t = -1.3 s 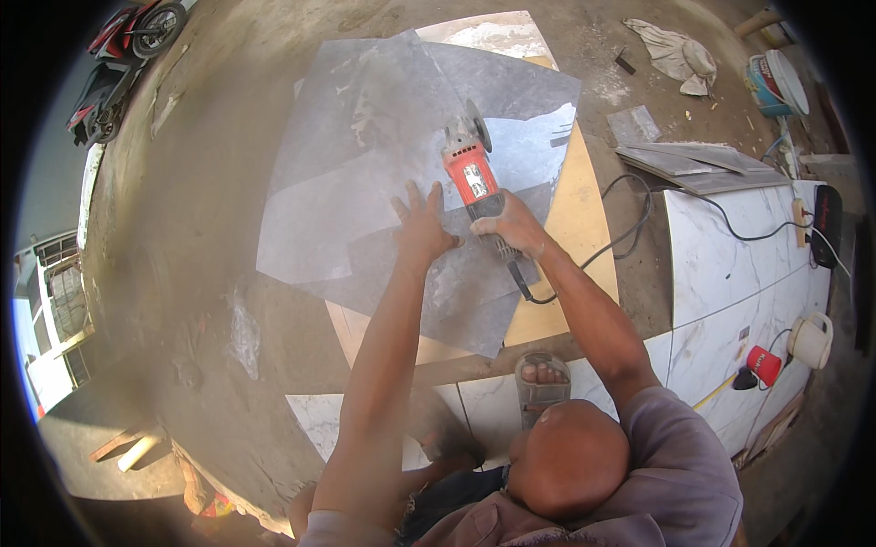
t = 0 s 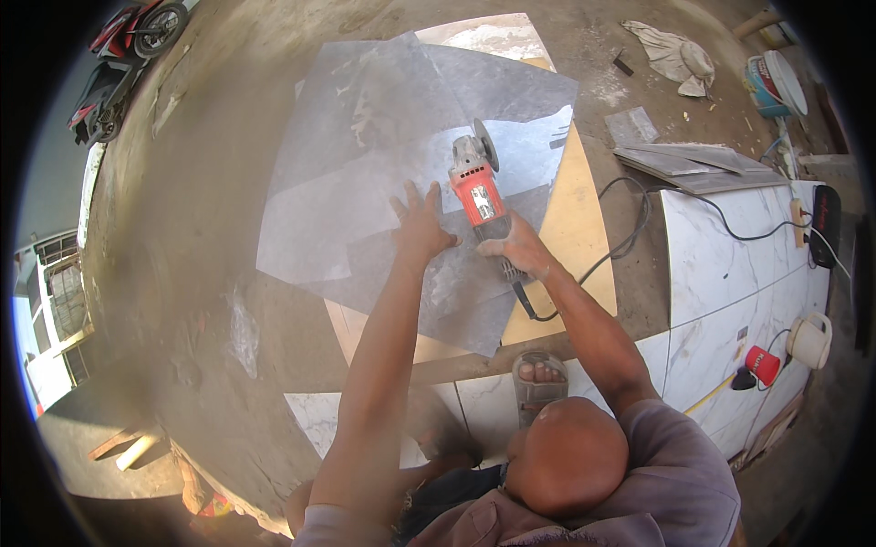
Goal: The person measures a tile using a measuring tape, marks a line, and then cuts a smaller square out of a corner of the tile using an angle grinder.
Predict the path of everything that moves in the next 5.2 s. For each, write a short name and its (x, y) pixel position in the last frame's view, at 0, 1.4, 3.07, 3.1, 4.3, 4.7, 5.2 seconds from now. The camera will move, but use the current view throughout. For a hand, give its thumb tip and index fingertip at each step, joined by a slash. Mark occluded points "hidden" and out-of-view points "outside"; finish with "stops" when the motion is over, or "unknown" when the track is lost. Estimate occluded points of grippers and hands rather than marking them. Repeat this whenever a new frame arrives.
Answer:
red angle grinder: (480, 198) (492, 217) (511, 251) (512, 252) (523, 281) (530, 293) (534, 300)
rectangular gray tile piece: (401, 157) hidden hidden hidden hidden (426, 175) (423, 178)
right hand: (480, 249)/(490, 215) (492, 271)/(501, 237) (509, 307)/(516, 269) (510, 308)/(517, 269) (523, 335)/(530, 298) (528, 345)/(534, 308) (533, 353)/(538, 322)

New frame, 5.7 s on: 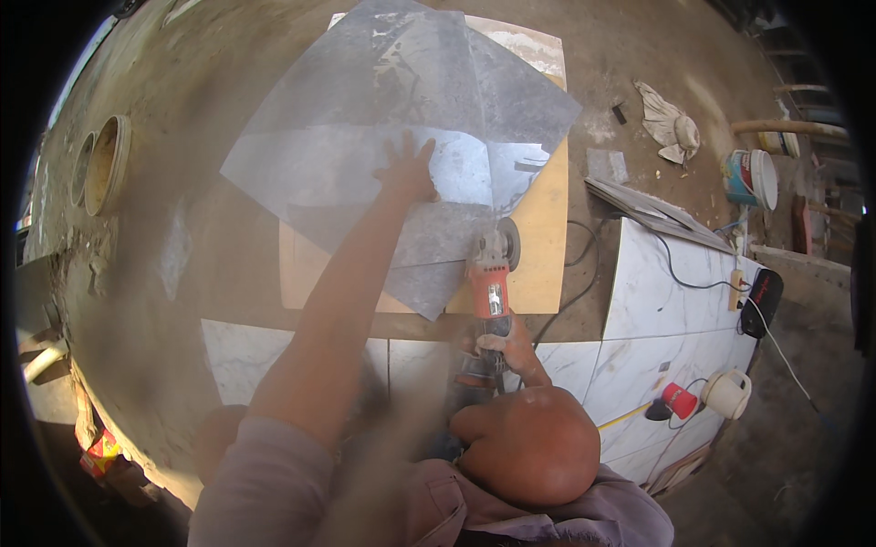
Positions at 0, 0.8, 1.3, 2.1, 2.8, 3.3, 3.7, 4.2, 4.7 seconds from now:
red angle grinder: (490, 291) (584, 314) (575, 294) (572, 274) (557, 231) (525, 176) (464, 55) (452, 38) (451, 38)
rectangular gray tile piece: (415, 137) (406, 134) (391, 134) (382, 116) (336, 135) stops
left hand: (436, 199)/(431, 141) (488, 160)/(484, 129) (454, 161)/(456, 136) (449, 118)/(456, 96) (398, 112)/(387, 89) (423, 158)/(411, 126) (421, 197)/(415, 132) (418, 201)/(415, 134) unknown
right hand: (480, 341)/(482, 313) (560, 353)/(555, 340) (554, 335)/(552, 315) (547, 325)/(547, 303) (537, 278)/(539, 262) (514, 223)/(521, 193) (453, 90)/(457, 85) (436, 64)/(441, 64) (436, 63)/(441, 66)

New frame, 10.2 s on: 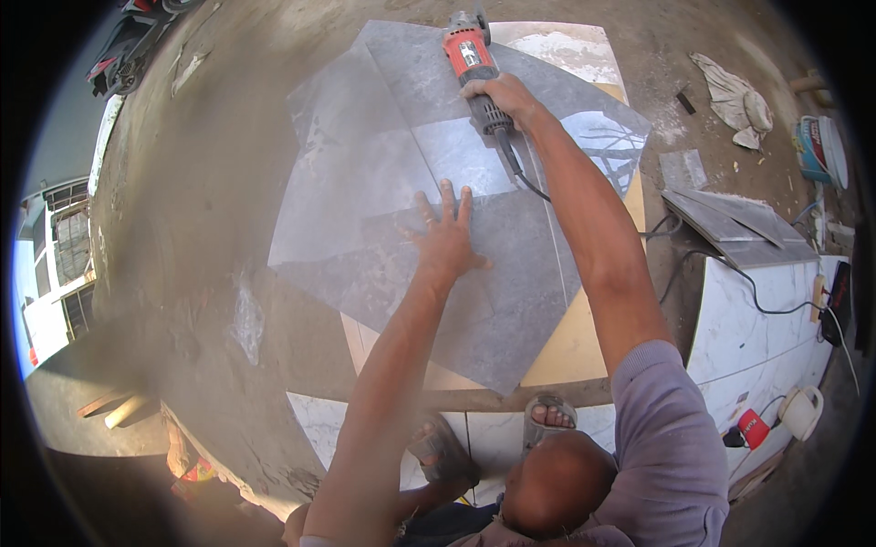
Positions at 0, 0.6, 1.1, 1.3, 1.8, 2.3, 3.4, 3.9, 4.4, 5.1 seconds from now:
red angle grinder: (472, 62) (476, 68) (475, 64) (477, 74) (473, 61) (480, 81) (482, 86) (477, 70) stops
right hand: (464, 94)/(470, 98) (469, 101)/(474, 104) (466, 97)/(472, 99) (471, 109)/(476, 110) (465, 93)/(472, 98) (475, 119)/(481, 120) (477, 125)/(484, 120) (469, 102)/(475, 107) stops

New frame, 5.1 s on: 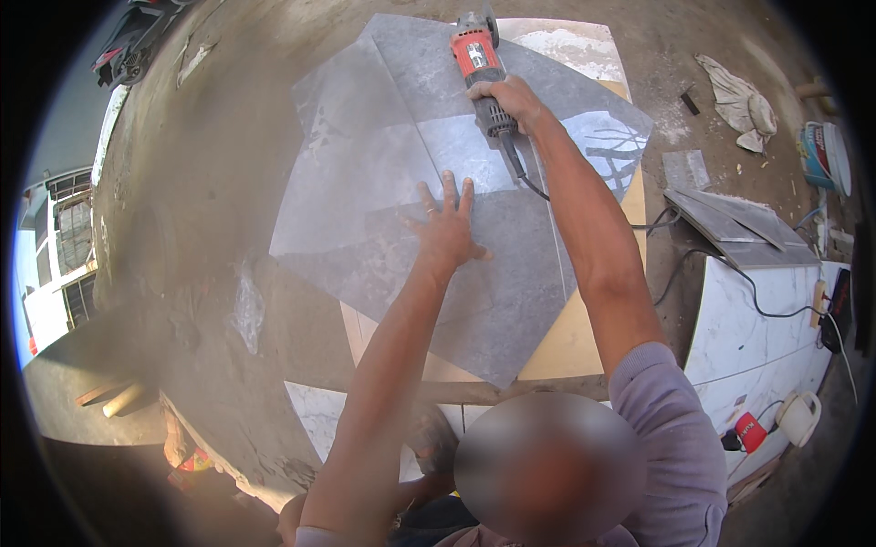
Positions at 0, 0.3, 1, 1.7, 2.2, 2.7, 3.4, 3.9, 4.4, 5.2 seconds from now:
red angle grinder: (478, 62) (484, 74) (482, 61) (487, 67) (490, 76) (480, 70) (481, 66) (485, 74) (485, 77) (483, 70)
right hand: (469, 94)/(476, 99) (477, 111)/(484, 112) (474, 95)/(480, 100) (487, 97)/(491, 101) (493, 108)/(497, 109) (480, 101)/(485, 105) (475, 102)/(481, 105) (479, 110)/(484, 112) (479, 116)/(485, 114) (476, 104)/(481, 108)

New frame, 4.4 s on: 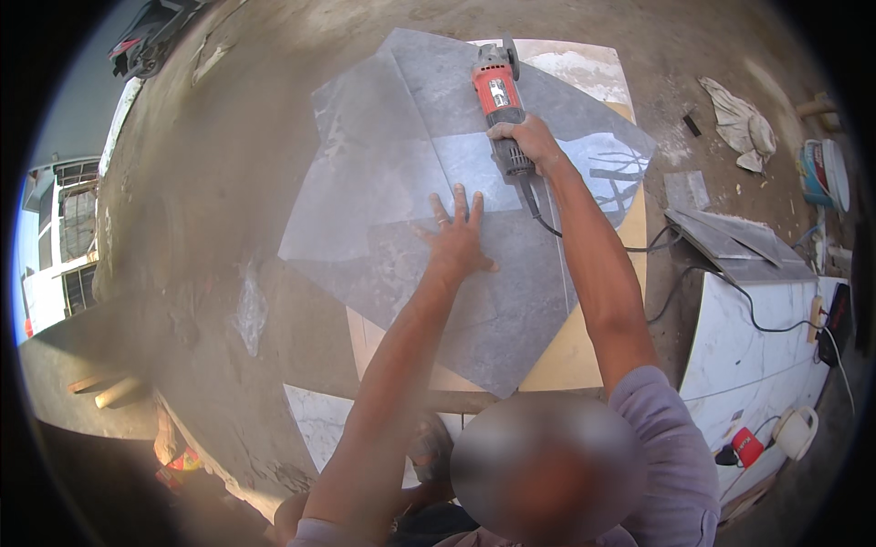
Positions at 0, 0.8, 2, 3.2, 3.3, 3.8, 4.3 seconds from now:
red angle grinder: (498, 96) (496, 89) (497, 96) (500, 101) (501, 105) (499, 96) (502, 114)
right hand: (491, 133)/(496, 132) (488, 122)/(493, 126) (492, 131)/(497, 133) (492, 138)/(498, 138) (493, 143)/(499, 141) (490, 131)/(496, 134) (496, 153)/(503, 148)

